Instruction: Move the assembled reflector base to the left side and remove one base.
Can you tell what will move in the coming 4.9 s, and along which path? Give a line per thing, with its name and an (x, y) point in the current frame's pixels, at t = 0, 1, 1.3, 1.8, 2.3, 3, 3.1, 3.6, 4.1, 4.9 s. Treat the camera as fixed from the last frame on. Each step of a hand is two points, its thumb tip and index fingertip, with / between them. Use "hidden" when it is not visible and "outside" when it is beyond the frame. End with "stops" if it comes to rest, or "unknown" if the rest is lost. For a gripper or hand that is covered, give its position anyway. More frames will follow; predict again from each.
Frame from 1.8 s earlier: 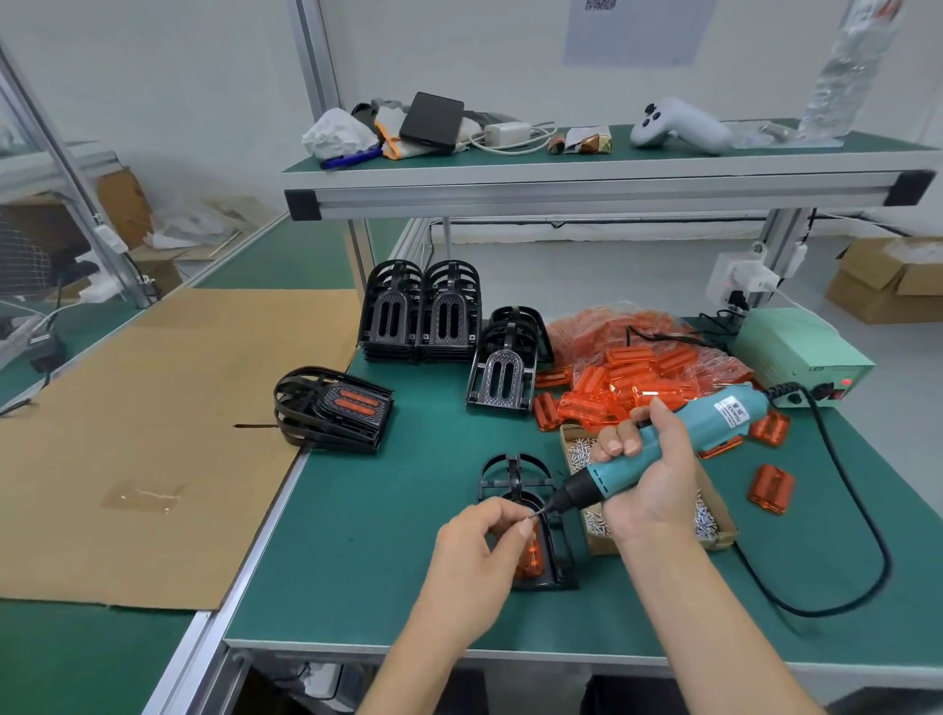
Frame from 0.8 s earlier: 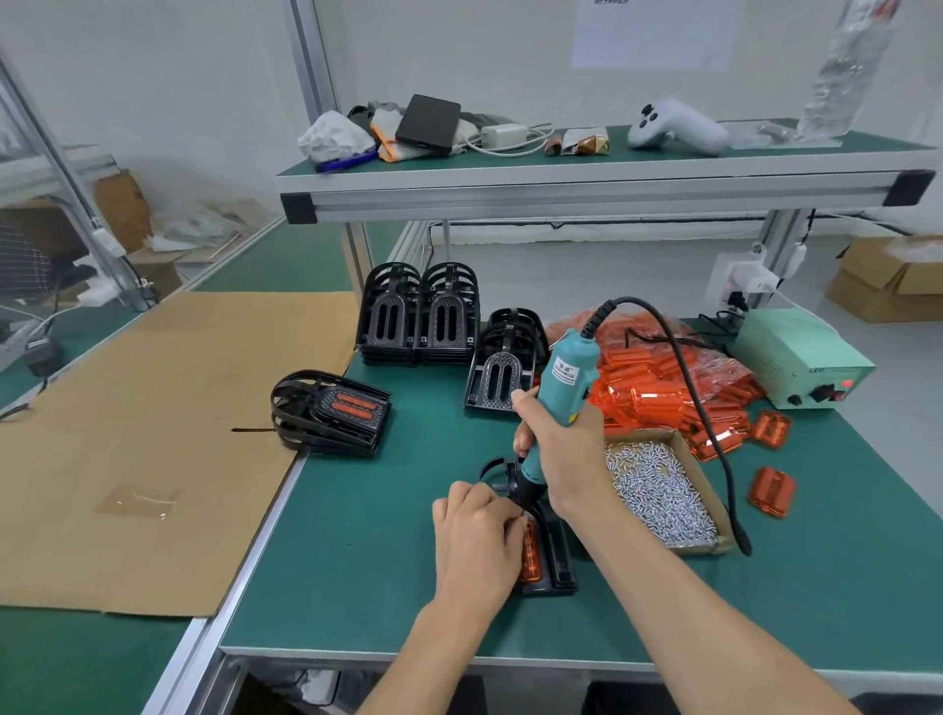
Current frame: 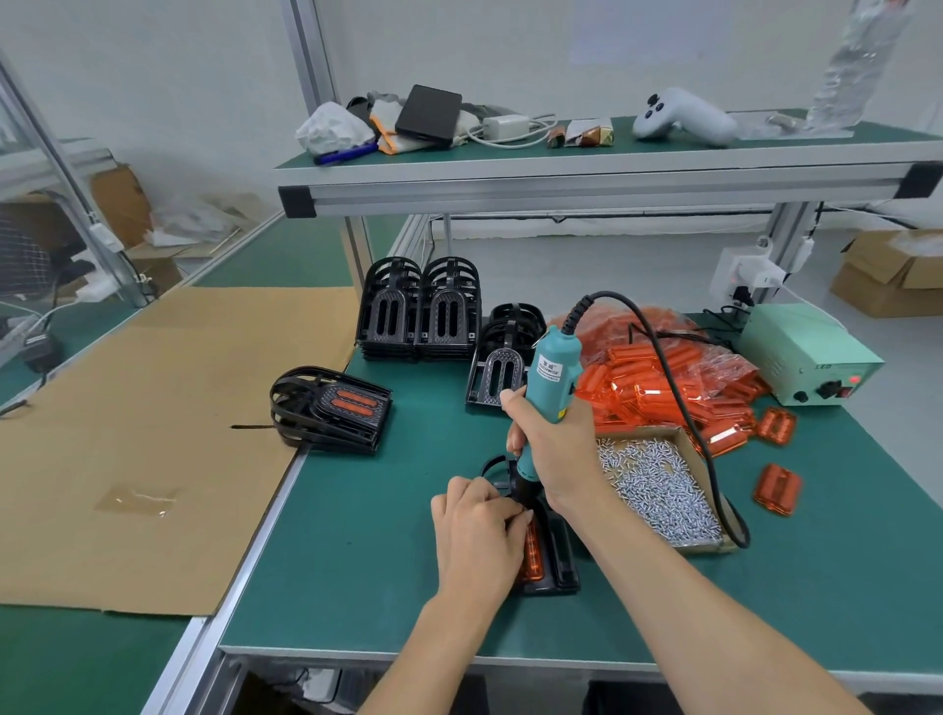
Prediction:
teal electric screwdriver: (545, 404) (530, 411) (531, 415) (618, 394) (715, 497) (713, 502) (713, 499) (712, 496) (686, 467) (680, 463)
black base with orange reflector: (538, 543) (528, 533) (525, 534) (525, 528) (522, 495) stops
left hand: (528, 514)/(523, 515) (548, 590)/(537, 567) (550, 590)/(538, 566) (549, 591)/(536, 563) (567, 516)/(563, 508) (592, 501)/(594, 488) (600, 488)/(599, 489) (564, 511)/(558, 503) (551, 524)/(559, 537) (528, 506)/(548, 545)
right hand: (504, 395)/(516, 420) (487, 409)/(499, 430) (487, 411)/(500, 431) (561, 378)/(576, 389) (714, 449)/(711, 467) (708, 454)/(704, 469) (707, 454)/(704, 469) (709, 449)/(703, 465) (680, 418)/(674, 437) (661, 415)/(658, 436)

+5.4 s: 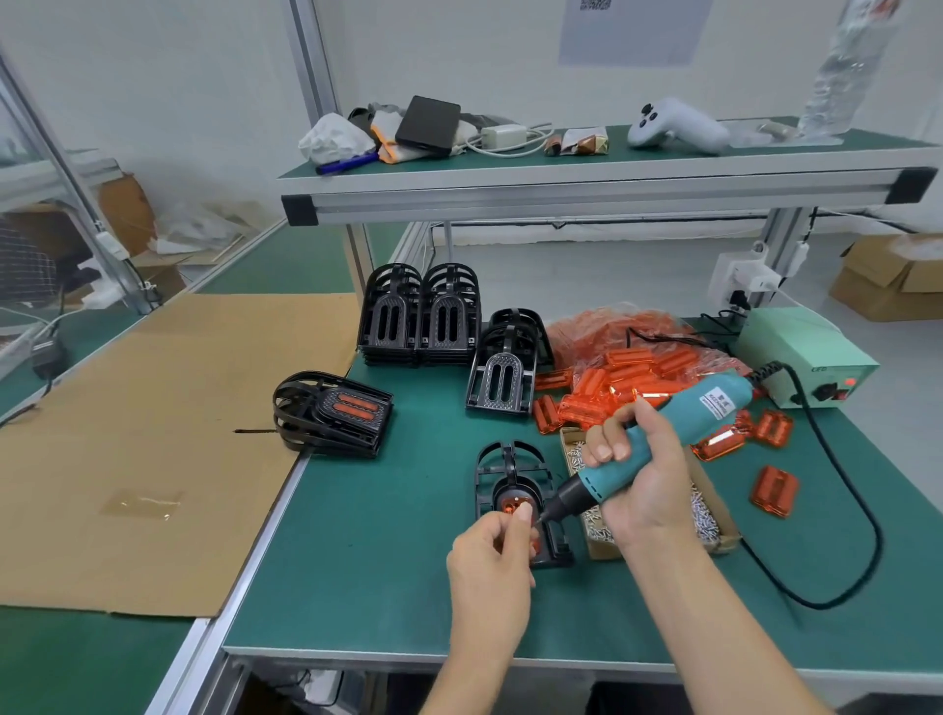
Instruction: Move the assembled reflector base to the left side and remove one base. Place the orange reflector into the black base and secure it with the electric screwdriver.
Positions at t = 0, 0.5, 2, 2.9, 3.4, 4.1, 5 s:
teal electric screwdriver: (654, 444) (574, 425) (533, 435) (545, 427) (706, 487) (699, 502) (699, 502)
black base with orange reflector: (520, 501) (518, 504) (512, 512) (521, 511) (525, 497) (453, 494) (375, 420)
left hand: (523, 506)/(535, 553) (531, 546)/(528, 534) (524, 557)/(516, 543) (524, 557)/(516, 550) (597, 540)/(521, 513) (440, 505)/(441, 508) (374, 453)/(370, 427)
right hand: (624, 401)/(621, 423) (527, 408)/(538, 424) (486, 442)/(502, 462) (497, 426)/(496, 433) (702, 438)/(692, 448) (696, 455)/(691, 466) (676, 447)/(668, 459)

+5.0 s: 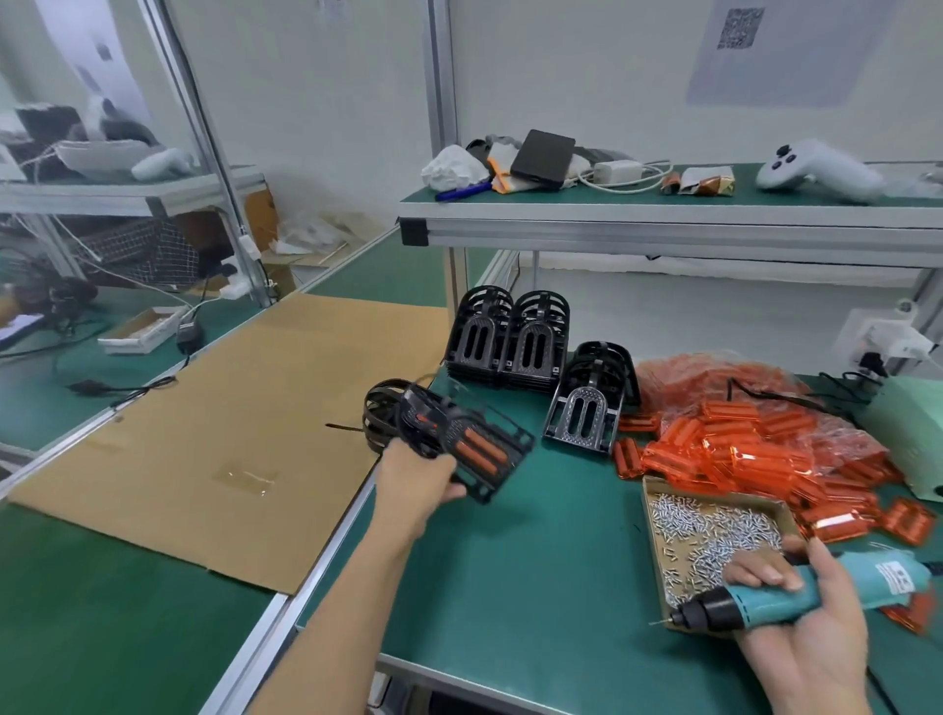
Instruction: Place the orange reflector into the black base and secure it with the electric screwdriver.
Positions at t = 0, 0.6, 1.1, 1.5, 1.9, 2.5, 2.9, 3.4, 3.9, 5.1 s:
black base with orange reflector: (464, 441) (432, 410) (441, 407) stops
black plastic base: (588, 404) (588, 404) (588, 404) (588, 404) (597, 395) (555, 517) (548, 544) (578, 567) stops
left hand: (450, 468)/(450, 442) (409, 417)/(369, 406) (428, 383)/(368, 350) (611, 442)/(595, 392) (615, 446)/(591, 401) (526, 533)/(558, 523) (549, 601)/(575, 608) (580, 627)/(598, 645) (631, 460)/(634, 446) (628, 466)/(624, 445)
right hand: (784, 524)/(773, 535) (792, 534)/(784, 547) (794, 534)/(787, 548) (794, 536)/(787, 549) (789, 536)/(783, 548) stops

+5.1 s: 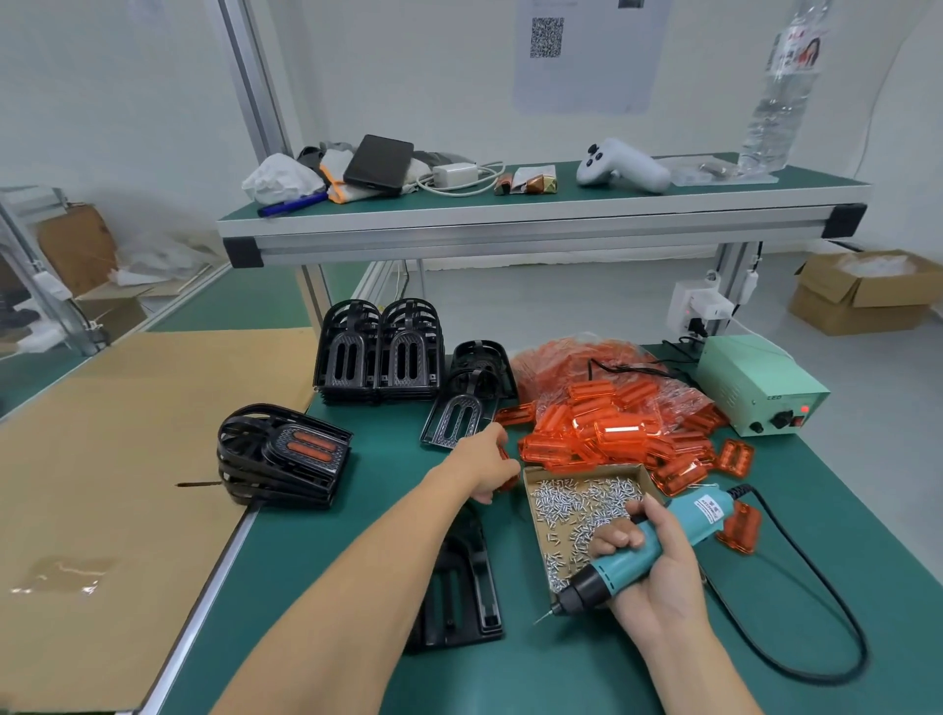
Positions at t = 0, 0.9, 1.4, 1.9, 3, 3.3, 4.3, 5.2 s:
black plastic base: (461, 585) (461, 585) (461, 585) (452, 580) (493, 591) (468, 580) stops
orange reflector: (505, 469) (427, 566) (439, 601) (438, 604) (479, 628) (467, 620) stops
left hand: (511, 460)/(506, 440) (419, 578)/(433, 528) (452, 556)/(459, 544) (457, 589)/(448, 547) (518, 549)/(516, 539) (569, 519)/(565, 514) (566, 529)/(576, 529) (550, 577)/(545, 593)

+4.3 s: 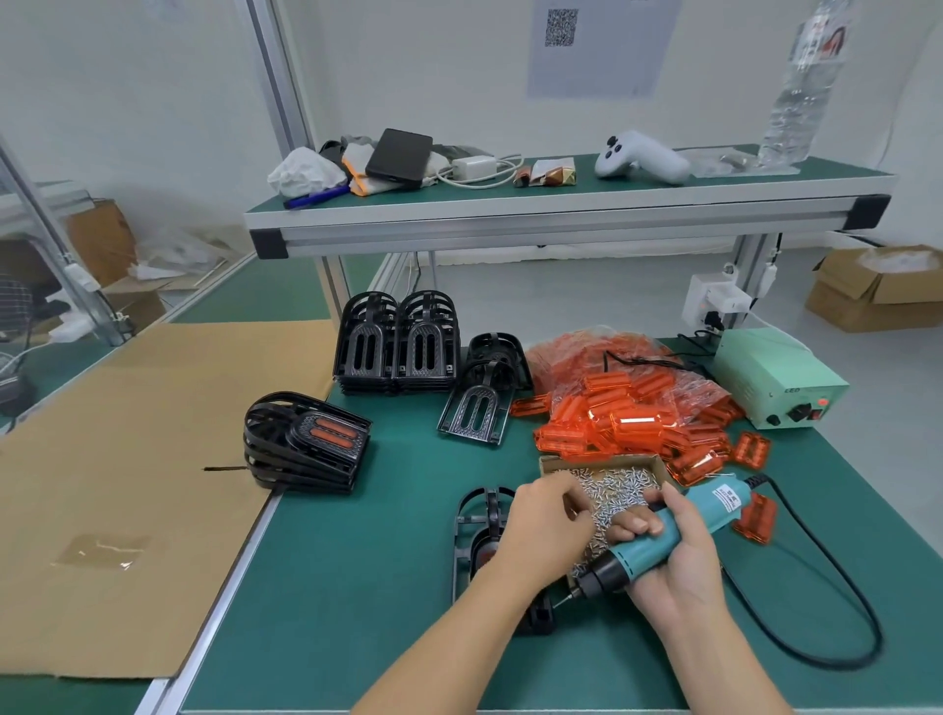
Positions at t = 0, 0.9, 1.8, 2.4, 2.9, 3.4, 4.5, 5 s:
teal electric screwdriver: (666, 534) (671, 535) (659, 526) (593, 447) (530, 445) (520, 435) (504, 447) (603, 421)
black plastic base: (486, 548) (486, 548) (486, 548) (486, 548) (507, 575) (508, 572) (505, 569) (497, 565)
left hand: (582, 516)/(592, 516) (567, 561)/(562, 576) (533, 574)/(532, 601) (495, 544)/(498, 539) (500, 557)/(500, 550) (500, 556)/(499, 547) (498, 576)/(487, 549) (497, 568)/(490, 547)
right hand: (657, 484)/(652, 500) (663, 484)/(657, 499) (651, 476)/(646, 492) (552, 411)/(561, 429) (491, 425)/(497, 444) (481, 424)/(491, 444) (460, 450)/(482, 479) (564, 389)/(555, 393)

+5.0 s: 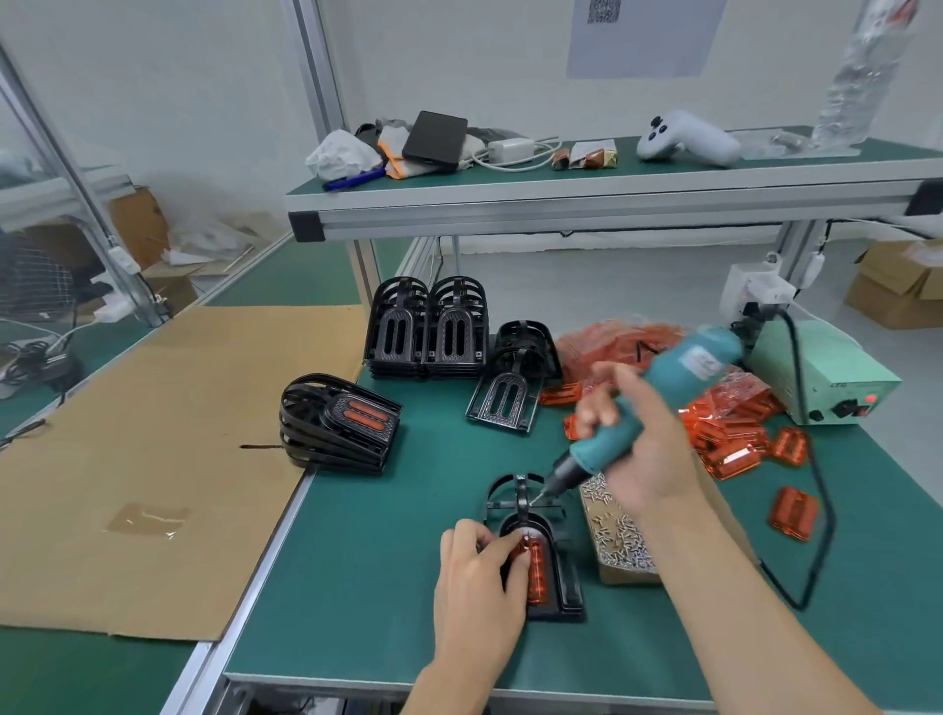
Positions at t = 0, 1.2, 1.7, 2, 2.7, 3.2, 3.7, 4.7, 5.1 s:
teal electric screwdriver: (645, 408) (720, 525) (699, 508) (692, 500) (682, 488) (599, 465) (564, 473) (539, 488) (632, 448)
black plastic base: (535, 548) (528, 541) (528, 541) (528, 541) (528, 541) (529, 550) (525, 551) (534, 570) (534, 550)
left hand: (527, 553)/(521, 532) (610, 515)/(612, 516) (556, 556)/(560, 569) (554, 556)/(560, 575) (541, 560)/(551, 580) (543, 594)/(539, 582) (538, 597)/(534, 591) (533, 611)/(522, 602) (539, 605)/(534, 588)
right hand: (605, 375)/(595, 380) (724, 476)/(711, 482) (707, 454)/(692, 467) (695, 446)/(682, 462) (668, 435)/(658, 456) (546, 447)/(558, 458) (515, 462)/(528, 479) (487, 498)/(509, 519) (594, 424)/(580, 428)

